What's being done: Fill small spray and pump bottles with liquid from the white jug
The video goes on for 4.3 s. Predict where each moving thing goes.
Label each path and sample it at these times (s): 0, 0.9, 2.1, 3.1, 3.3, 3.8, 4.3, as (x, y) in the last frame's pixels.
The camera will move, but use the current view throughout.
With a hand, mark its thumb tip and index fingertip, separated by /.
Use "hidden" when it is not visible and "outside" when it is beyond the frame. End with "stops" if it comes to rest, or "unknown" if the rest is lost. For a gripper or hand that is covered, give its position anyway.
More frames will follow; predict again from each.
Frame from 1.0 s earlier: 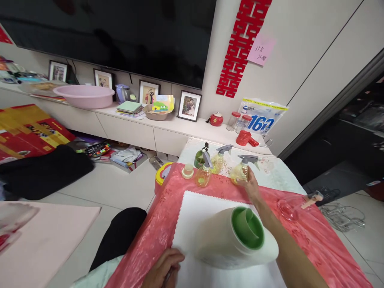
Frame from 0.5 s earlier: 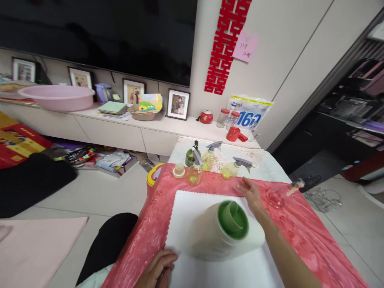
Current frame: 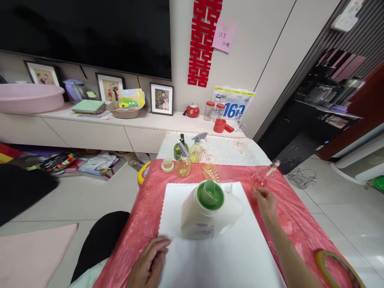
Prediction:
yellow spray bottle: (211, 173) (213, 173) (212, 157) (206, 159) (205, 159) (198, 160) (196, 161)
right hand: (254, 186)/(256, 189) (232, 173)/(234, 176) (222, 146)/(218, 138) (214, 148)/(216, 145) (212, 148)/(216, 148) stops

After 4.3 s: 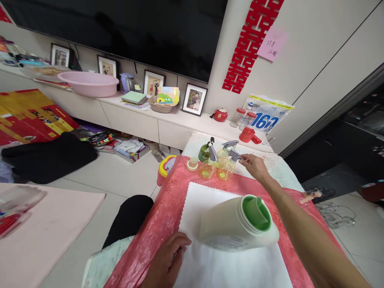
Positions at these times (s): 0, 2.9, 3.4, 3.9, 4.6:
clear pink bottle: hidden hidden hidden outside (300, 220)
grey and pink spray head: (314, 194) hidden (211, 226) (167, 206) (178, 226)
left hand: (180, 249)/(190, 247) (183, 153)/(197, 168) (202, 241)/(208, 229) (169, 240)/(173, 219) (181, 254)/(185, 239)

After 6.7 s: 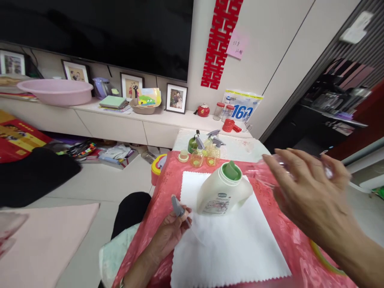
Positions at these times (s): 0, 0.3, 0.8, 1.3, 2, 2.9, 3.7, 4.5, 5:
clear pink bottle: (277, 173) (257, 236) (226, 246) (216, 244) (211, 247) (211, 247) (209, 247) (208, 248) (207, 249)
grey and pink spray head: (178, 208) (172, 201) (170, 197) (184, 206) (188, 210) (190, 212) (194, 212) stops
left hand: (185, 215)/(186, 207) (176, 204)/(175, 200) (176, 202)/(175, 197) (192, 217)/(192, 207) (197, 222)/(197, 210) (201, 226)/(201, 215) (201, 227)/(203, 218) (201, 227)/(200, 223) (204, 230)/(200, 224)
right hand: (283, 177)/(271, 160) (251, 242)/(252, 214) (229, 253)/(225, 226) (214, 252)/(217, 221) (205, 258)/(213, 222) (205, 258)/(214, 222) (204, 254)/(214, 222) (203, 253)/(213, 222) (202, 256)/(213, 224)

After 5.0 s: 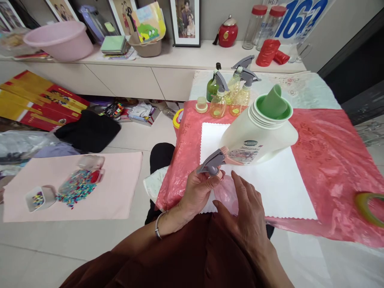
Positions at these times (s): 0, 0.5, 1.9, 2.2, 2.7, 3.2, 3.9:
clear pink bottle: (226, 193) (229, 193) (225, 190) (226, 192) (228, 192) (223, 213) (229, 191)
grey and pink spray head: (213, 162) (217, 161) (214, 169) (214, 169) (215, 171) (217, 172) (206, 148)
left hand: (223, 178)/(218, 172) (222, 175)/(222, 173) (216, 178)/(223, 166) (222, 178)/(223, 168) (225, 177)/(221, 166) (219, 180)/(220, 178) (209, 165)/(208, 167)
right hand: (221, 198)/(233, 172) (223, 198)/(236, 174) (220, 196)/(231, 169) (221, 196)/(233, 168) (219, 196)/(237, 169) (232, 225)/(214, 184) (239, 209)/(248, 175)

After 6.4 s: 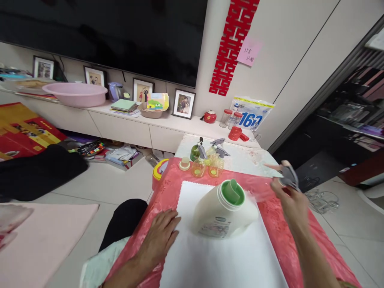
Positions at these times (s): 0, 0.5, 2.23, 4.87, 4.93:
clear pink bottle: hidden (230, 164) (229, 166) (239, 145) (241, 139)
grey and pink spray head: hidden (240, 149) (238, 151) (246, 126) (251, 118)

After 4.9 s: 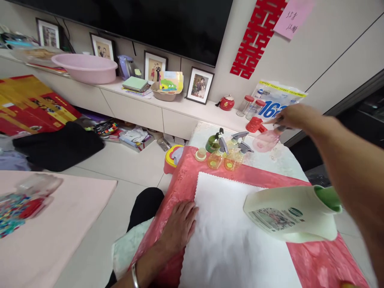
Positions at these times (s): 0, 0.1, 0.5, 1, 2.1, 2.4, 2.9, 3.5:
clear pink bottle: (266, 142) (271, 136) (229, 174) (216, 182) (224, 188) stops
grey and pink spray head: (282, 122) (293, 113) (248, 157) (223, 166) (230, 170) stops
left hand: (192, 219)/(199, 210) (193, 220)/(199, 210) (194, 220)/(199, 211) (193, 220)/(199, 211) (197, 230)/(200, 225) (224, 235)/(220, 244) (214, 227)/(210, 261) (219, 232)/(213, 262)
right hand: (273, 107)/(281, 118) (283, 111)/(294, 114) (254, 164)/(256, 160) (230, 167)/(227, 165) unknown

